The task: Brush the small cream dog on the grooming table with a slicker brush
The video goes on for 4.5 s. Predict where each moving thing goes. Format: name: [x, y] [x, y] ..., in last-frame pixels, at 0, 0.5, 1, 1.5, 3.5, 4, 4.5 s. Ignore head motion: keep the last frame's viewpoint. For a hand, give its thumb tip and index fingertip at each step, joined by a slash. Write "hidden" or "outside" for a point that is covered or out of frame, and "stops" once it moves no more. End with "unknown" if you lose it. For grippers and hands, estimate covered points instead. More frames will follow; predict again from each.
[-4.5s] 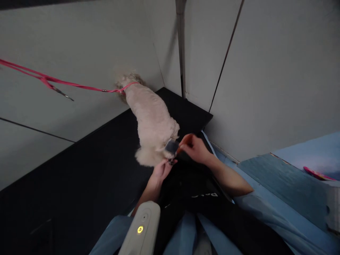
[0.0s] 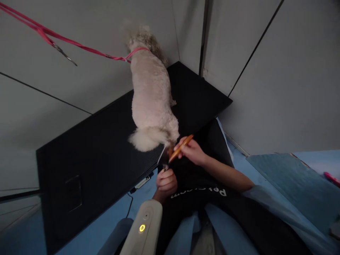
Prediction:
slicker brush with orange wooden handle: [176, 152] [178, 145] [184, 132] [185, 136] [140, 144] [150, 138] [149, 146]
small cream dog: [151, 92] [151, 88] [151, 92] [150, 91] [140, 96] [138, 104] [146, 102]
left hand: [162, 166]/[168, 178] [181, 167]/[177, 172] [184, 168]/[181, 172] [184, 171]/[183, 177] [104, 128]/[119, 124] [128, 128]/[133, 126] [106, 131]/[126, 132]
right hand: [180, 140]/[182, 140] [174, 147]/[180, 146] [174, 140]/[181, 139] [180, 139]/[184, 138] [145, 148]/[144, 149] [153, 144]/[151, 147] [153, 152]/[157, 155]

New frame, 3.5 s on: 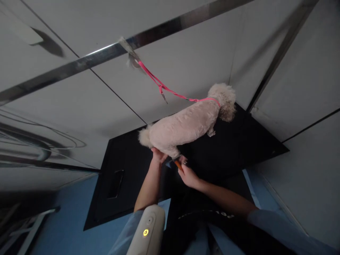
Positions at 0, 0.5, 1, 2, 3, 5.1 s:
slicker brush with orange wooden handle: [175, 163] [185, 161] [183, 170] [189, 190] [188, 172] [183, 174]
small cream dog: [189, 123] [186, 129] [193, 129] [189, 125] [188, 122] hidden
left hand: [157, 143]/[166, 141] [172, 148]/[175, 145] [158, 146]/[170, 150] [161, 145]/[173, 147] [148, 145]/[170, 149] unknown
right hand: [178, 169]/[178, 170] [186, 168]/[184, 170] [185, 177]/[188, 183] [186, 195]/[189, 198] [191, 177]/[191, 176] [185, 166]/[187, 164]

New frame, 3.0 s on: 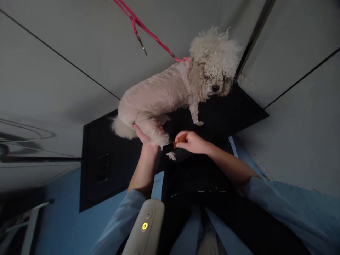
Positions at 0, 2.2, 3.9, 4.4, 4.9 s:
slicker brush with orange wooden handle: [173, 145] [166, 147] [198, 141] [191, 116] [179, 132]
small cream dog: [169, 92] hidden [167, 109] [167, 112] [162, 118]
right hand: [176, 149]/[177, 148] [168, 139]/[170, 136] [202, 137]/[203, 138] [190, 122]/[191, 123] [177, 136]/[180, 136]

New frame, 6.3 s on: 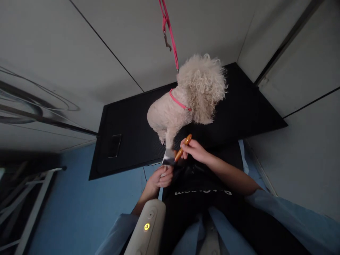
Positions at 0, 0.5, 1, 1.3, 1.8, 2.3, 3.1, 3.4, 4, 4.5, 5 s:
slicker brush with orange wooden handle: [177, 153] [179, 156] [182, 157] [190, 144] [188, 140] [179, 141] [188, 131] [203, 123] [203, 133] [192, 152] [197, 158]
small cream dog: [177, 108] [178, 107] [178, 104] [177, 104] [176, 105] [174, 109] [175, 109] [175, 107] [176, 108] [161, 102] [142, 121]
left hand: [165, 168]/[162, 175] [176, 172]/[174, 172] [180, 171]/[176, 168] [181, 172]/[177, 174] [161, 169]/[163, 180] [159, 173]/[162, 185] [177, 167]/[177, 176] [177, 163]/[178, 171] [150, 117]/[165, 113] [167, 134]/[168, 136] [188, 150]/[187, 156]
right hand: [183, 137]/[185, 141] [183, 141]/[187, 144] [186, 146]/[190, 147] [189, 145]/[193, 148] [194, 141]/[192, 144] [185, 135]/[186, 139] [196, 122]/[194, 128] [208, 115]/[209, 121] [199, 121]/[204, 123] [189, 141]/[193, 143] [191, 148]/[195, 153]

